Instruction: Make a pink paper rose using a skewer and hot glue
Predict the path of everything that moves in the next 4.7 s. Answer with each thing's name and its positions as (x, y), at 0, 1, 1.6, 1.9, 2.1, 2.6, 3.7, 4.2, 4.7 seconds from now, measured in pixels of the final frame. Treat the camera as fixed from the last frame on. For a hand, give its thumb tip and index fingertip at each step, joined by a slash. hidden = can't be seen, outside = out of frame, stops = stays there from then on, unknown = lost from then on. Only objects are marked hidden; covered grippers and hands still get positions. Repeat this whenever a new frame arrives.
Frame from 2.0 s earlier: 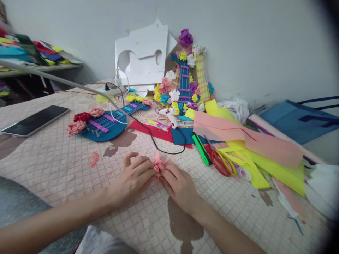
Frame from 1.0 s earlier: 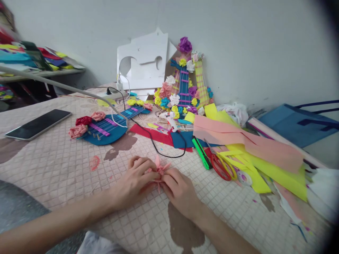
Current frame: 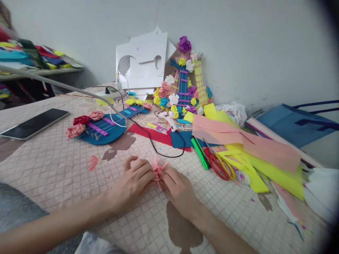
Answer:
pink paper rose: (158, 171) (158, 173) (157, 176) stops
wooden skewer: hidden (165, 177) (178, 178) (185, 179) (189, 179) hidden (189, 181) (172, 184) (181, 185)
left hand: (156, 179)/(157, 182) (153, 178)/(153, 183) (155, 185)/(155, 189) (155, 187)/(157, 189) (156, 187)/(155, 189) (156, 186)/(155, 189) (155, 185)/(154, 189) stops
right hand: (162, 181)/(159, 180) (158, 194)/(160, 197) (161, 186)/(159, 186) (162, 186)/(158, 187) (162, 186)/(157, 186) (161, 185)/(158, 184) (160, 194)/(161, 198) (172, 185)/(170, 185) (187, 185)/(187, 189)

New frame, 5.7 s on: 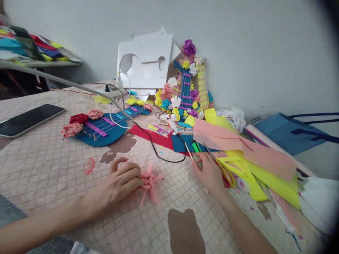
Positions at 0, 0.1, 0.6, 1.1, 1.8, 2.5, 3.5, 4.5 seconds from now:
wooden skewer: (193, 159) (195, 167) stops
white hot glue gun: (171, 122) (171, 122) (167, 118) (181, 153) (170, 172) (169, 175) (186, 162) (166, 120)
right hand: (195, 159)/(195, 155) (190, 151)/(190, 148) (169, 126)/(172, 127) (186, 168)/(185, 164) (179, 188)/(184, 187) (178, 190)/(185, 190) (187, 175)/(185, 169) (170, 128)/(173, 122)

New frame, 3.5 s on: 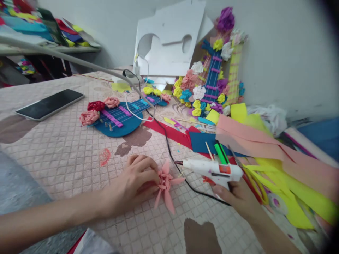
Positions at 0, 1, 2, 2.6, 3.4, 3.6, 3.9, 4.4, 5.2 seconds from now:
wooden skewer: (211, 155) (211, 155) (211, 155) (211, 155) (211, 155) (211, 155) (211, 155) (224, 162) (219, 193)
white hot glue gun: (215, 171) (186, 114) stops
left hand: (158, 183)/(160, 187) (159, 183)/(160, 185) (160, 182)/(162, 172) (158, 180)/(162, 172) (160, 182)/(163, 174) (161, 182)/(164, 172) (160, 179)/(164, 168) (155, 188)/(166, 167) (159, 168)/(159, 171)
right hand: (211, 183)/(207, 175) (190, 123)/(194, 117) (169, 182)/(169, 163) (166, 185)/(165, 167) (193, 195)/(186, 182) (190, 195)/(182, 184) (192, 191)/(184, 182) (208, 170)/(206, 168) (207, 183)/(205, 183)

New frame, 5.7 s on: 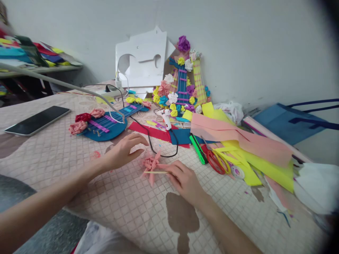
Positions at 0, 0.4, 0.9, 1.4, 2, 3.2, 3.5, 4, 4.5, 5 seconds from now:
wooden skewer: (163, 173) (162, 178) (161, 178) (160, 179) (160, 180) (155, 181) (187, 181) stops
left hand: (144, 150)/(150, 148) (144, 182)/(149, 179) (149, 182)/(153, 180) stops
right hand: (169, 174)/(164, 173) (165, 178)/(161, 179) (164, 178)/(160, 180) (163, 179)/(159, 182) (163, 180)/(158, 182) (155, 182)/(152, 183) stops

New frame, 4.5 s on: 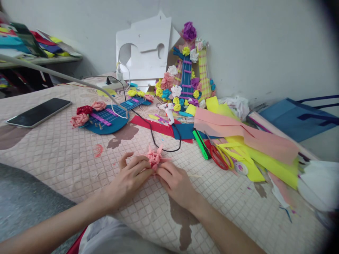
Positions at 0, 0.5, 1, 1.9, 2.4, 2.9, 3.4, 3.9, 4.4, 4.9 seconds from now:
wooden skewer: (191, 175) (191, 176) (192, 176) (192, 176) (193, 176) (195, 175) (165, 170) (164, 169) (186, 170) (192, 172)
right hand: (158, 175)/(154, 174) (158, 175)/(155, 175) (159, 175)/(155, 173) (159, 174)/(157, 174) (161, 173)/(159, 172) (163, 173)/(161, 174) (165, 174)/(165, 178) (160, 177)/(161, 181) (157, 178)/(156, 182) (161, 173)/(162, 174)

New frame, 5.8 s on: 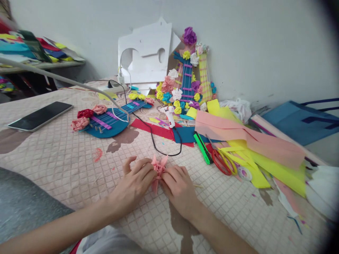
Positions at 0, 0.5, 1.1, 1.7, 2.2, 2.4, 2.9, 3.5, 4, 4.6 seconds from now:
pink paper rose: (159, 169) (159, 168) (158, 170) (151, 168) (148, 168) stops
wooden skewer: (195, 185) (183, 183) (168, 181) (192, 142) (173, 149) stops
white hot glue gun: (169, 113) (169, 113) (169, 113) (169, 113) (166, 111) (169, 111) (175, 160) (167, 170) (164, 170) (167, 174)
left hand: (154, 177)/(159, 178) (151, 176)/(159, 178) (152, 178)/(156, 178) (145, 175)/(150, 176) (142, 175)/(147, 176) stops
right hand: (162, 179)/(161, 182) (163, 178)/(160, 181) (175, 184)/(173, 187) (194, 145)/(195, 144) (166, 120)/(169, 120) (170, 121)/(172, 123) (186, 181)/(188, 179) (181, 189)/(184, 188) (179, 189)/(182, 189) (181, 194)/(186, 193)

